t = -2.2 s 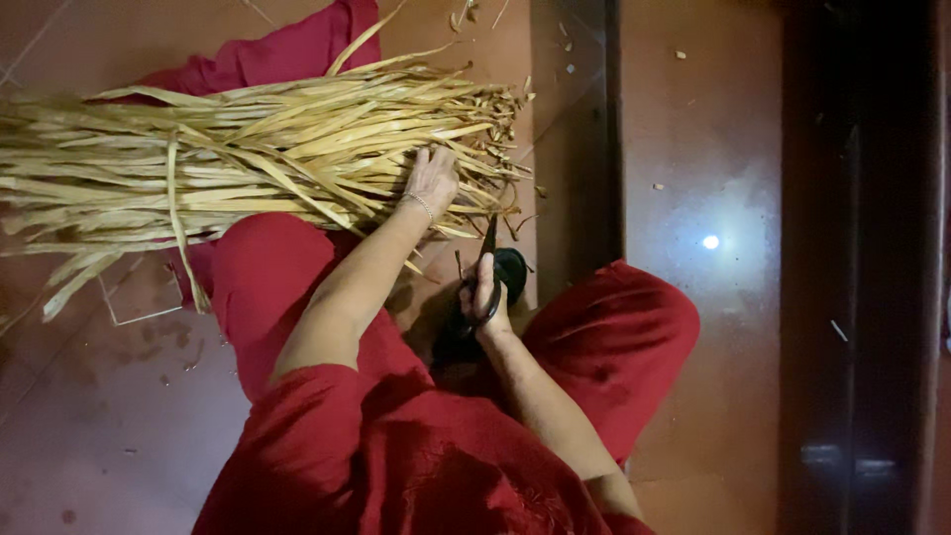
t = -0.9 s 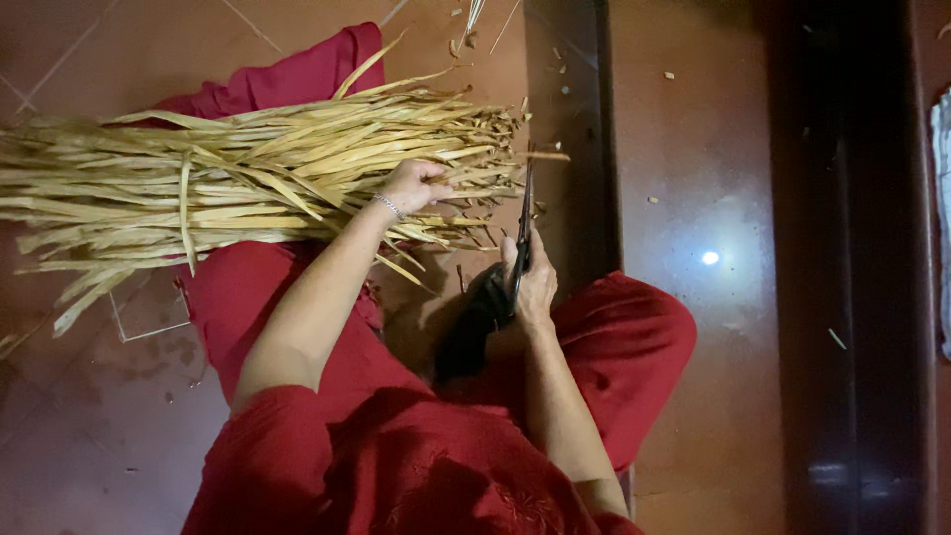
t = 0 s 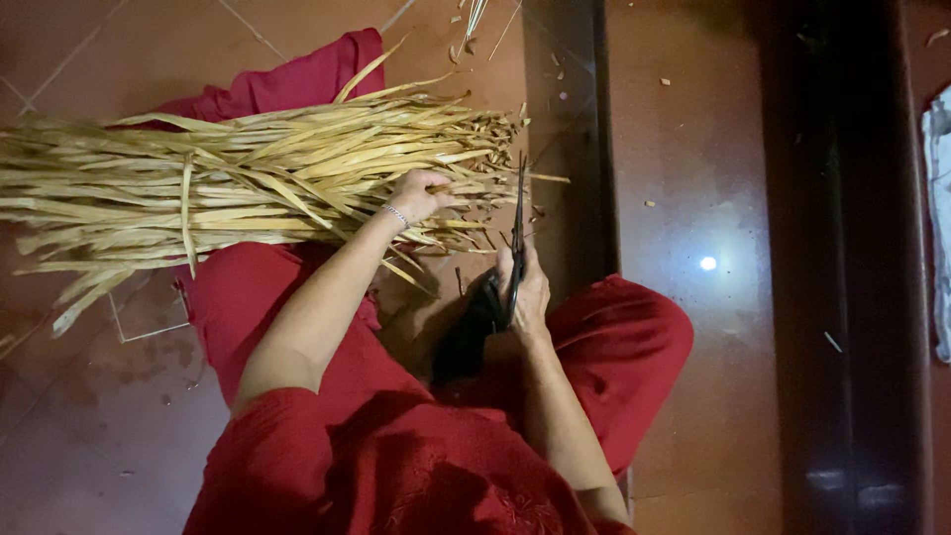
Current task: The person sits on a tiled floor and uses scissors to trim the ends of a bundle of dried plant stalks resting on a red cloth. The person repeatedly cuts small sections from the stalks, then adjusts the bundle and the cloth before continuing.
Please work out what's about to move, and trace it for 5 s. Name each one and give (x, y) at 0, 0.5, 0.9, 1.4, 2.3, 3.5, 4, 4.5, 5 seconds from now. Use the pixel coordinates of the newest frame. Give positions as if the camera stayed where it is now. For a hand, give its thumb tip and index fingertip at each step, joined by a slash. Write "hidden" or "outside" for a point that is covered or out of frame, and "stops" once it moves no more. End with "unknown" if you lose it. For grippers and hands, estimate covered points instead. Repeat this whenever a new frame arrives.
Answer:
black scissors: (517, 244) (546, 242) (544, 246) (498, 250) (486, 250) (469, 271) (457, 254) (481, 254) (471, 269)
left hand: (459, 200)/(457, 186) (452, 190)/(452, 180) (451, 185)/(448, 175) (453, 189)/(447, 180) (451, 194)/(449, 186) (416, 185)/(416, 176) (431, 190)/(429, 195) (437, 203)/(437, 207) (441, 201)/(453, 183)
right hand: (502, 253)/(516, 242) (534, 244)/(518, 248) (532, 248)/(519, 259) (486, 265)/(498, 243) (484, 248)/(472, 257) (456, 264)/(461, 281) (450, 263)/(456, 261) (475, 251)/(461, 263) (467, 258)/(451, 282)

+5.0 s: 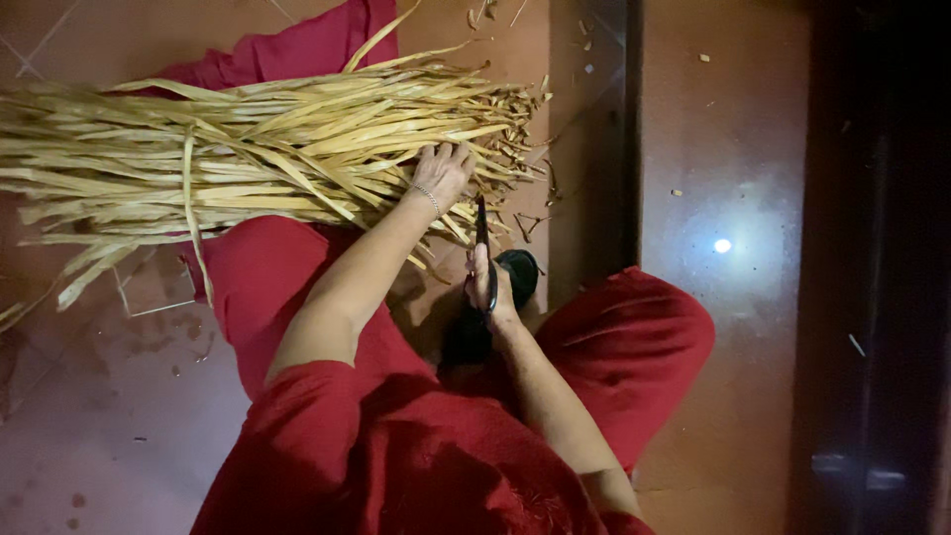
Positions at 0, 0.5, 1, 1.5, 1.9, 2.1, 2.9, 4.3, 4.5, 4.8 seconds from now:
black scissors: (484, 253) (487, 251) (482, 232) (502, 231) (516, 226) (530, 223) (487, 241) (498, 227) (504, 225) (516, 220)
left hand: (455, 178)/(468, 159) (454, 162)/(459, 157) (456, 164)/(461, 157) (451, 165)/(459, 160) (441, 161)/(454, 157) (441, 166)/(454, 163) (436, 171)/(461, 151) (426, 153)/(435, 126) (432, 143)/(435, 124) (428, 147)/(435, 142)
right hand: (481, 240)/(463, 264) (478, 255)/(478, 261) (472, 242)/(482, 232) (489, 234)/(485, 245) (535, 218)/(497, 230) (542, 221)/(509, 225) (474, 237)/(483, 249) (501, 226)/(483, 246) (507, 226)/(484, 234) (526, 218)/(496, 231)

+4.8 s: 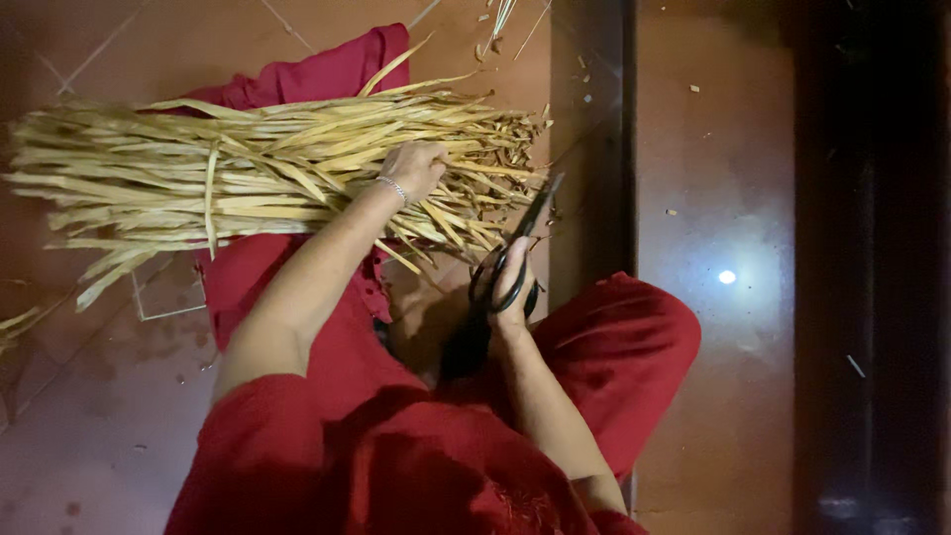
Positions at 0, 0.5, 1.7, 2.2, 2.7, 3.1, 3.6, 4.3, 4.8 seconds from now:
black scissors: (519, 241) (524, 223) (527, 239) (467, 270) (488, 252) (486, 244) (499, 248) (475, 270) (479, 260)
left hand: (436, 171)/(443, 166) (428, 144)/(422, 142) (437, 178)/(443, 171) (423, 183)/(420, 185) (424, 181)/(427, 173) (438, 179)/(437, 175) (444, 207)/(441, 204) (439, 189)/(451, 178) (450, 172)/(452, 171)
right hand: (528, 239)/(499, 251) (518, 227)/(501, 222) (525, 239)/(500, 245) (456, 276)/(468, 288) (481, 256)/(472, 275) (495, 249)/(475, 270) (497, 251)/(485, 255) (468, 274)/(468, 299) (472, 272)/(469, 285)

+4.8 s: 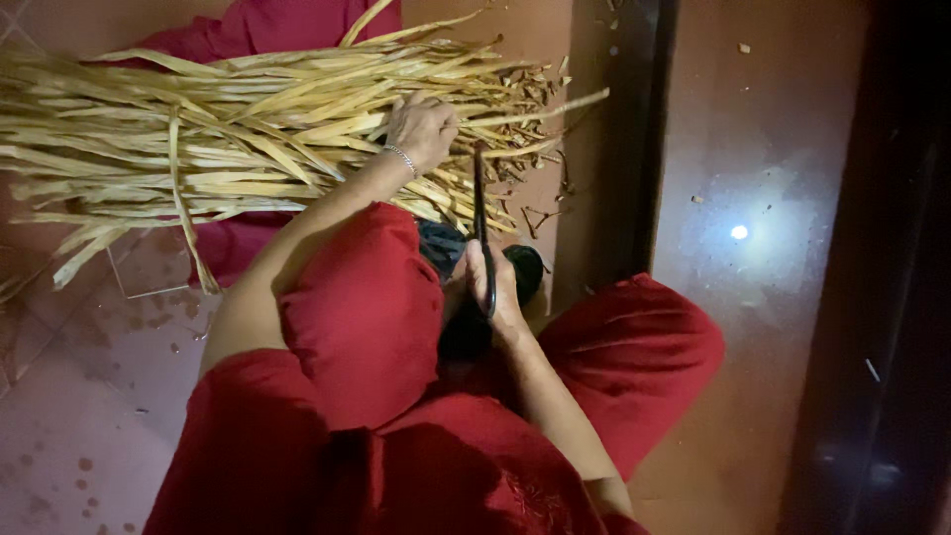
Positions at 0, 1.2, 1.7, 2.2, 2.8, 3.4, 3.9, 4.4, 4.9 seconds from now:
black scissors: (481, 232) (534, 202) (567, 203) (492, 225) (467, 242) (482, 225) (481, 229) (468, 225) (460, 245)
left hand: (452, 128)/(454, 126) (453, 140)/(449, 129) (446, 151)/(444, 141) (430, 116)/(429, 107) (440, 147)/(426, 137) (437, 132)/(433, 132) (431, 123)/(423, 121) (415, 107)/(403, 106) (418, 99)/(410, 94)
right hand: (474, 245)/(471, 257) (531, 210)/(510, 210) (554, 208)/(539, 210) (484, 228)/(480, 243) (455, 250)/(463, 266) (478, 235)/(467, 249) (486, 227)/(465, 249) (458, 237)/(461, 238) (453, 261)/(458, 252)

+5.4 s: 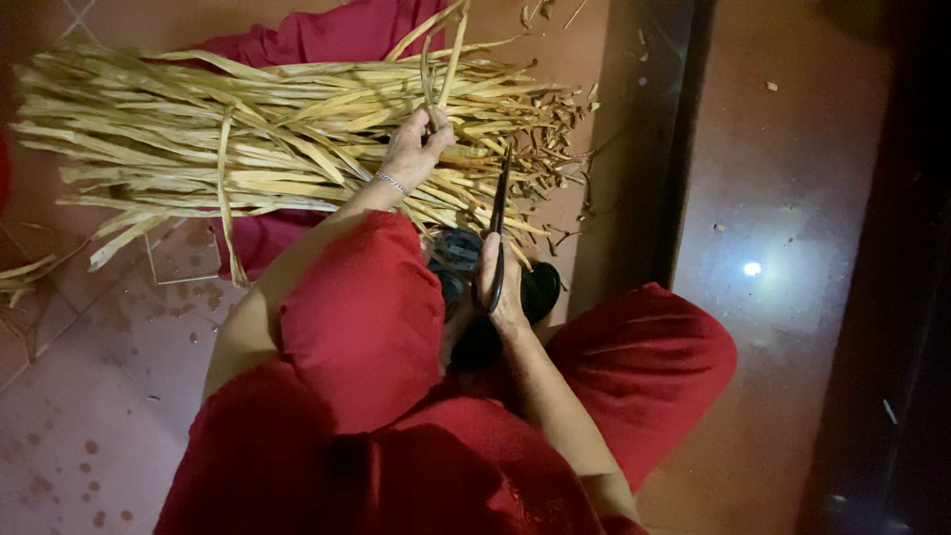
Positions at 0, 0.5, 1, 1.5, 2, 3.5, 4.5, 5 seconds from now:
black scissors: (496, 229) (502, 232) (473, 235) (476, 235) (487, 236) (526, 230) (488, 248) (502, 242)
left hand: (449, 131)/(444, 125) (441, 133)/(437, 131) (426, 142)/(429, 121) (448, 142)/(449, 136) (434, 124)/(443, 123) (478, 179)/(480, 155) (463, 200)/(471, 200) (458, 151)/(455, 135)
right hand: (493, 237)/(479, 252) (502, 236)/(483, 261) (476, 238)/(462, 260) (480, 244)/(464, 265) (487, 245)/(469, 248) (515, 244)/(514, 244) (478, 253)/(491, 263) (498, 245)/(489, 263)

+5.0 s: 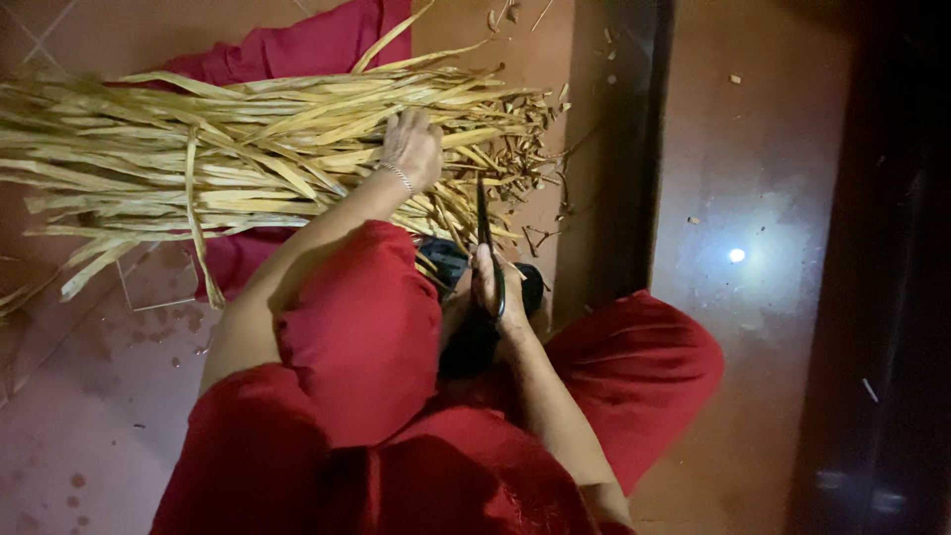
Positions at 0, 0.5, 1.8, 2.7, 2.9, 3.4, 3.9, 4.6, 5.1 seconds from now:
black scissors: (486, 244) (492, 234) (512, 222) (471, 258) (471, 262) (468, 264) (477, 247) (476, 226) (502, 228)
left hand: (436, 155)/(432, 140) (439, 149)/(431, 143) (439, 149)/(441, 149) (450, 169)/(449, 178) (442, 169)/(442, 168) (436, 182)/(436, 155) (439, 155)/(439, 150) (452, 178)/(448, 166) (431, 140)/(438, 135)
right hand: (482, 247)/(474, 266) (492, 242)/(480, 263) (509, 232)/(499, 243) (462, 261)/(459, 274) (461, 269)/(457, 292) (457, 269)/(456, 295) (469, 254)/(461, 268) (473, 234)/(470, 248) (504, 236)/(478, 255)

